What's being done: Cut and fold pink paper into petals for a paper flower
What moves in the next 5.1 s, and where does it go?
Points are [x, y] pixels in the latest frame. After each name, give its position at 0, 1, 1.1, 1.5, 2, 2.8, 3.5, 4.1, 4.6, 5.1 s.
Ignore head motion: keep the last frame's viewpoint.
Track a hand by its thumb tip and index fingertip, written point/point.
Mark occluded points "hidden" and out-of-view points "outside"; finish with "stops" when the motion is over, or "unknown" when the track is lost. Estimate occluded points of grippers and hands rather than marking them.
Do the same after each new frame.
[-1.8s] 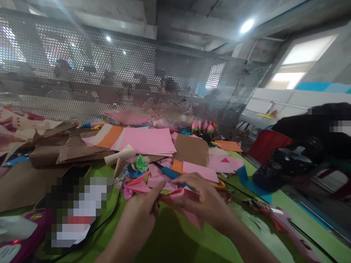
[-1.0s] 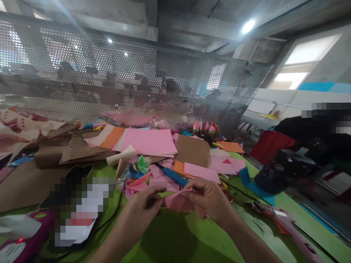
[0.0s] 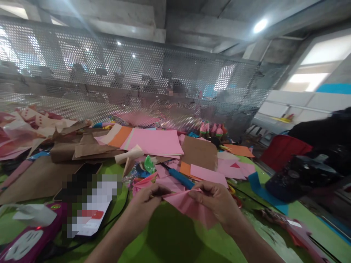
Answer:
folded pink paper sheet: [188, 205] [187, 213] [187, 213] [184, 219] [183, 219] [187, 219] [186, 209] [176, 178] [183, 182] [185, 185]
left hand: [164, 197]/[174, 195] [170, 196]/[170, 207] [169, 196]/[169, 207] [168, 199]/[170, 206] [167, 202]/[171, 206] [170, 201]/[173, 205] [170, 199]/[171, 208] [163, 180]/[165, 187] [168, 187]/[166, 180] [168, 188]/[168, 184]
right hand: [188, 191]/[191, 197] [187, 195]/[184, 195] [187, 194]/[184, 194] [182, 201]/[181, 199] [181, 203]/[183, 204] [183, 200]/[183, 195] [184, 196]/[185, 192] [190, 190]/[186, 172] [178, 198]/[176, 192] [179, 194]/[176, 192]

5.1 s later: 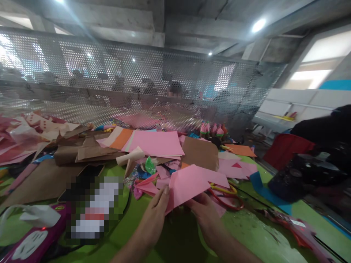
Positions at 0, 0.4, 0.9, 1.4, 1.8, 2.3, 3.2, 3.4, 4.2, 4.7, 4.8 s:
folded pink paper sheet: [185, 186] [186, 184] [187, 184] [189, 185] [190, 185] [188, 191] [190, 205] [191, 206] [191, 213] [189, 215] [187, 212]
left hand: [168, 188]/[169, 185] [171, 187]/[182, 200] [172, 190]/[177, 192] [175, 190]/[180, 199] [177, 191]/[180, 196] [168, 194]/[171, 203] [169, 194]/[170, 198] [169, 196]/[170, 197] [172, 197]/[173, 202] [170, 197]/[171, 204] [169, 196]/[170, 204]
right hand: [179, 194]/[176, 192] [180, 195]/[183, 202] [180, 194]/[182, 200] [181, 195]/[180, 192] [185, 195]/[185, 199] [202, 179]/[199, 166] [184, 190]/[186, 192] [186, 190]/[188, 192] [180, 194]/[185, 198] stops

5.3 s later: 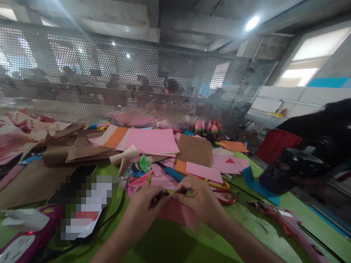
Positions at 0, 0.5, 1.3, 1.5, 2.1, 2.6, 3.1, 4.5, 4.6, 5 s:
folded pink paper sheet: [179, 213] [170, 191] [178, 206] [177, 203] [166, 198] [168, 199] [169, 192] [171, 199] [168, 193] [169, 198]
left hand: [167, 196]/[167, 204] [159, 182]/[155, 191] [168, 191]/[173, 193] [167, 187]/[171, 188] [159, 182]/[162, 178] [157, 186]/[163, 178] [163, 191]/[169, 182] [164, 187]/[165, 184] [161, 185]/[161, 182] [162, 185]/[159, 188]
right hand: [171, 193]/[174, 199] [188, 187]/[177, 170] [176, 188]/[172, 192] [176, 190]/[169, 187] [171, 197]/[163, 184] [181, 189]/[167, 182] [171, 190]/[170, 187] [184, 176]/[175, 182] [185, 177]/[178, 176] [183, 180]/[182, 177]

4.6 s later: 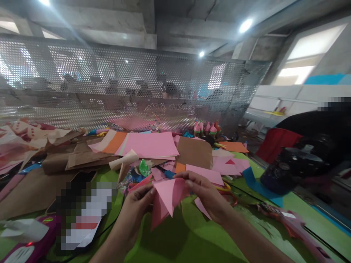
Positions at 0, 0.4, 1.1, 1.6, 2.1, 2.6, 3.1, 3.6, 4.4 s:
folded pink paper sheet: [167, 197] [168, 203] [175, 210] [176, 210] [176, 207] [177, 211] [174, 218] [175, 220] [175, 223]
left hand: [160, 189]/[160, 187] [161, 190]/[158, 193] [164, 195]/[165, 195] [162, 197]/[163, 198] [160, 199]/[166, 200] [160, 200]/[168, 202] [164, 202]/[169, 191] [163, 206]/[173, 202] [170, 200]/[168, 203]
right hand: [183, 181]/[176, 180] [181, 184]/[180, 181] [185, 188]/[183, 184] [188, 185]/[188, 180] [187, 175]/[180, 181] [180, 183]/[182, 187] [175, 198]/[177, 198] [172, 198]/[172, 200] [170, 202]/[172, 205]

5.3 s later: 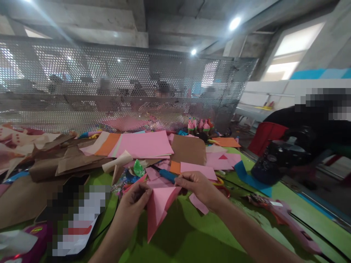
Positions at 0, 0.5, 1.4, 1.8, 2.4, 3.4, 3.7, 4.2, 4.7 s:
folded pink paper sheet: [161, 205] [161, 203] [160, 200] [160, 205] [164, 198] [168, 203] [168, 201] [173, 201] [176, 193]
left hand: [154, 188]/[151, 194] [154, 189]/[150, 193] [156, 191]/[152, 192] [158, 193]/[157, 195] [163, 199]/[162, 201] [161, 204]/[157, 209] [162, 200]/[161, 207] [163, 198]/[163, 205] [155, 192]/[156, 209]
right hand: [174, 178]/[177, 189] [173, 186]/[176, 186] [171, 185]/[173, 186] [165, 192]/[165, 188] [164, 194]/[167, 194] [162, 193]/[166, 196] [166, 188]/[168, 193] [168, 186]/[168, 191] [175, 178]/[176, 181]

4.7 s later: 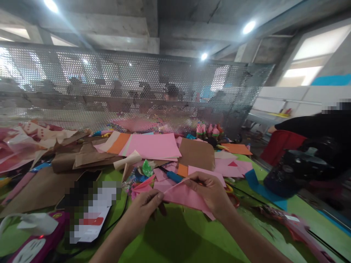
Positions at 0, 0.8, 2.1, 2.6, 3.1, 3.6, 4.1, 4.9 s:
folded pink paper sheet: [185, 196] [182, 203] [164, 200] [163, 204] [175, 204] [183, 193] [180, 202] [176, 192]
left hand: [164, 193]/[164, 209] [167, 200]/[166, 205] [162, 188]/[158, 196] [162, 191]/[161, 194] [175, 198]/[175, 199] [176, 203]/[179, 200] [169, 210]/[172, 212] [175, 187]/[173, 192]
right hand: [185, 181]/[185, 184] [178, 189]/[179, 193] [173, 193]/[177, 194] [177, 191]/[178, 195] [179, 191]/[181, 194] [182, 186]/[184, 190] [180, 192]/[180, 193] [183, 185]/[183, 184]

